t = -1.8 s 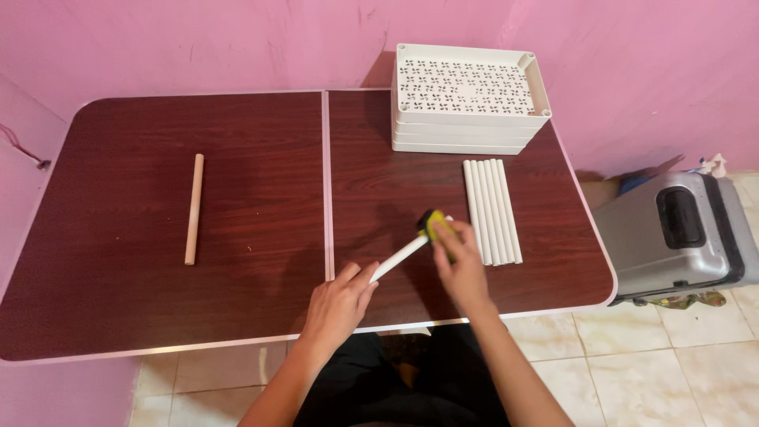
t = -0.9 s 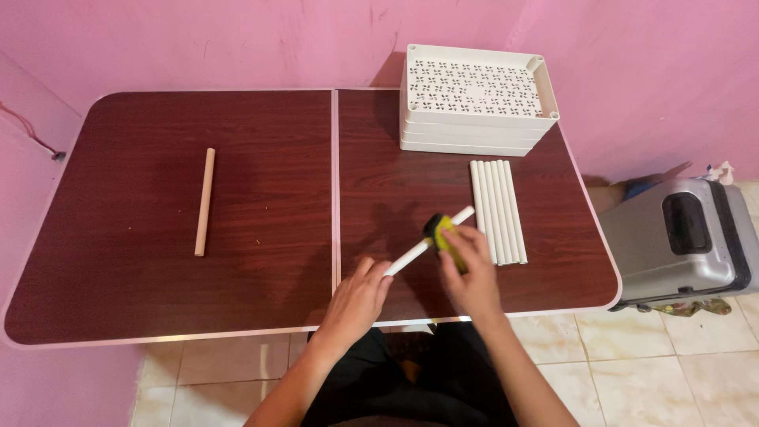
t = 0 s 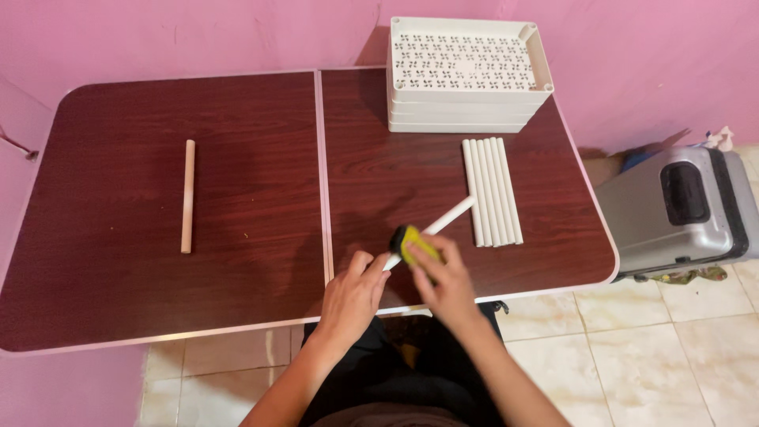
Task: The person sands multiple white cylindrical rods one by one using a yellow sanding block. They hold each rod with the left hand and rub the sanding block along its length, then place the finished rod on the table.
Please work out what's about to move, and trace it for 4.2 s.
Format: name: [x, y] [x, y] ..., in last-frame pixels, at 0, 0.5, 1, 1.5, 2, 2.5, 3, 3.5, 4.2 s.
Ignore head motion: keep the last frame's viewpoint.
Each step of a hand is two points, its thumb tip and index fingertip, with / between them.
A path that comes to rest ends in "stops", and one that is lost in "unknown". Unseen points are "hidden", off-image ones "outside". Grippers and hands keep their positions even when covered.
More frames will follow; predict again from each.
yellow and black sanding block: [413, 247] [410, 244] [426, 236] [432, 221] [431, 212] [341, 234] [322, 233] stops
white cylindrical rod: [427, 234] [423, 233] [416, 241] [411, 231] [372, 242] [249, 226] [196, 201] [182, 189] [180, 189]
left hand: [389, 273]/[387, 255] [381, 270]/[381, 252] [378, 268]/[379, 251] [373, 253]/[381, 239] [335, 266]/[341, 251] [249, 259]/[241, 251] [207, 232]/[200, 232] [195, 218]/[182, 213] [192, 216]/[180, 214]
right hand: [415, 268]/[409, 245] [412, 265]/[405, 240] [422, 252]/[421, 227] [431, 234]/[431, 209] [430, 221]/[429, 199] [344, 243]/[338, 223] [324, 240]/[318, 222] stops

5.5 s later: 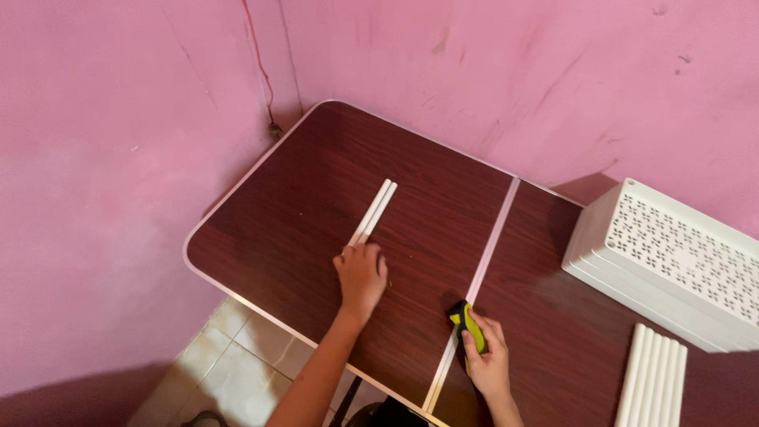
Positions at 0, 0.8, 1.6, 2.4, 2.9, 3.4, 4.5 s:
yellow and black sanding block: [467, 325] outside outside outside [511, 359] [460, 362] [480, 364]
white cylindrical rod: [630, 380] [630, 380] [594, 369] [517, 360] [470, 355] [466, 332] [478, 335]
left hand: [382, 259]/[376, 250] [558, 376]/[554, 364] [625, 418]/[621, 377] [499, 396]/[506, 378] [434, 403]/[434, 404] [431, 382]/[429, 382] [454, 384]/[446, 383]
right hand: [466, 333]/[470, 312] outside/[618, 408] outside outside [506, 380]/[501, 362] [454, 381]/[448, 364] [479, 378]/[480, 362]

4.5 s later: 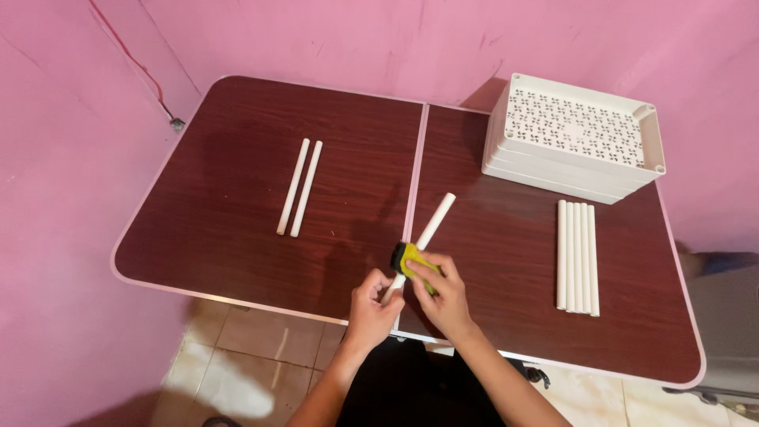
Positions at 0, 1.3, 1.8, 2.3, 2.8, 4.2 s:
yellow and black sanding block: [415, 263] [465, 275] [481, 261] [515, 236] [503, 252] [511, 240]
white cylindrical rod: [419, 248] [472, 267] [471, 275] [467, 289] [469, 289] [462, 281]
left hand: [402, 289]/[395, 291] [440, 306]/[446, 305] [443, 319]/[449, 318] [436, 317]/[449, 325] [433, 318]/[448, 329] [434, 315]/[435, 286]
right hand: [418, 275]/[414, 260] [464, 292]/[460, 280] [479, 284]/[476, 268] [511, 258]/[513, 240] [503, 269]/[501, 253] [507, 255]/[511, 233]

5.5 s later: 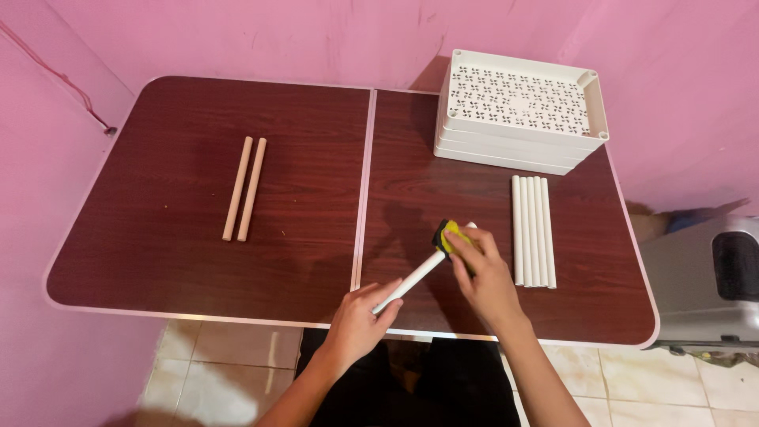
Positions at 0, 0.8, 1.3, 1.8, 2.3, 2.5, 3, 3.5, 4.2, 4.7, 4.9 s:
yellow and black sanding block: [453, 241] [436, 271] [424, 287] [436, 282] [443, 279] [450, 260] [452, 253] [430, 233] [481, 209] [533, 228] [514, 249]
white cylindrical rod: [423, 269] [434, 272] [425, 256] [437, 256] [433, 256] [427, 259] [424, 266] [407, 248] [424, 249] [477, 256] [489, 258]
left hand: [400, 300]/[400, 276] [410, 303]/[411, 280] [400, 291]/[402, 265] [410, 292]/[414, 265] [405, 294]/[409, 266] [403, 297]/[403, 270] [397, 304]/[399, 277] [388, 280]/[390, 256] [399, 281]/[402, 261] [450, 283]/[456, 260] [459, 283]/[464, 262]
right hand: [451, 258]/[446, 235] [431, 288]/[423, 267] [418, 306]/[413, 287] [434, 301]/[427, 284] [440, 299]/[432, 281] [447, 278]/[440, 258] [448, 270]/[439, 248] [429, 250]/[419, 231] [476, 222]/[473, 197] [524, 243]/[530, 217] [503, 266]/[509, 239]

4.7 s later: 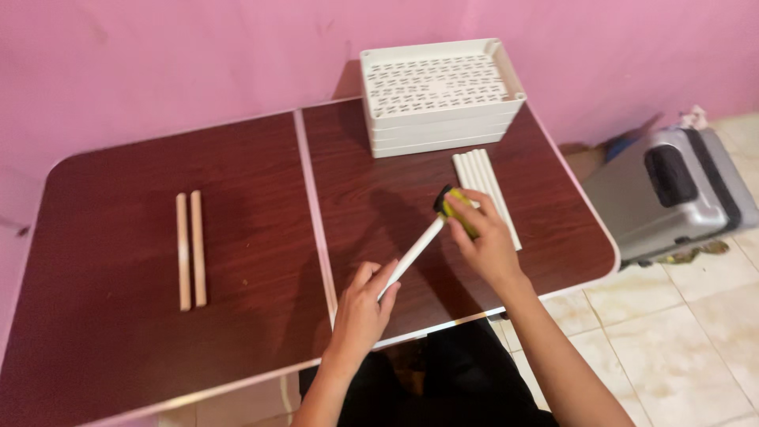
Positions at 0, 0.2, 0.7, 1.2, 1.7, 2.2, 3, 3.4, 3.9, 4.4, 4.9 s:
yellow and black sanding block: [455, 206] [445, 231] [419, 243] [405, 233] [432, 216] [424, 227] [403, 243] [433, 217] [414, 237] [406, 291] [407, 297]
white cylindrical rod: [415, 250] [427, 247] [404, 255] [381, 258] [389, 270] [389, 272] [385, 269] [392, 269] [388, 270] [381, 260] [368, 283]
left hand: [399, 285]/[397, 261] [407, 281]/[406, 259] [385, 293]/[383, 271] [362, 301]/[362, 279] [370, 311]/[373, 286] [371, 320]/[366, 295] [363, 319]/[360, 292] [366, 323]/[363, 298] [370, 318]/[368, 293] [367, 300]/[378, 288] [380, 316]/[387, 308]
right hand: [453, 222]/[449, 197] [442, 250]/[437, 225] [417, 263]/[409, 240] [402, 250]/[396, 229] [429, 227]/[427, 203] [418, 240]/[415, 217] [399, 262]/[390, 238] [427, 229]/[423, 204] [414, 254]/[409, 234] [405, 271]/[398, 257] [392, 302]/[391, 274]

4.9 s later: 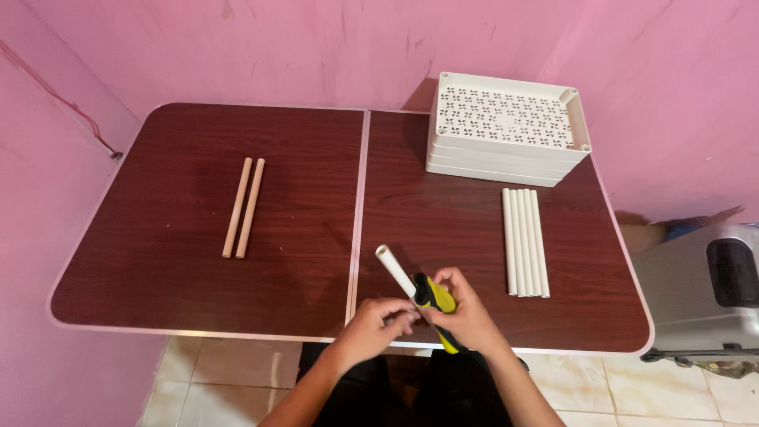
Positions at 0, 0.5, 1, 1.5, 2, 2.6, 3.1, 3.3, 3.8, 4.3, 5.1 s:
yellow and black sanding block: [440, 308] [425, 294] [427, 259] [418, 282] [417, 291] [462, 260] [445, 269] [437, 271] [438, 288] [422, 291] [439, 263]
white cylindrical rod: [407, 283] [421, 289] [421, 263] [427, 270] [426, 281] [434, 278] [430, 270] [425, 272] [422, 280] [426, 279] [426, 266]
left hand: [409, 317]/[416, 313] [382, 324]/[381, 314] [392, 312]/[392, 309] [395, 318]/[396, 315] [398, 318]/[397, 318] [401, 317]/[405, 319] [410, 307]/[411, 311] [407, 308]/[408, 313] [404, 314]/[406, 317] [404, 312]/[408, 314] [389, 312]/[396, 307]
right hand: [424, 308]/[432, 282] [426, 311]/[424, 285] [420, 276]/[424, 260] [413, 300]/[413, 283] [410, 305]/[405, 284] [459, 268]/[460, 245] [438, 282]/[441, 261] [436, 284]/[430, 266] [434, 290]/[435, 264] [424, 304]/[421, 280] [437, 277]/[434, 255]

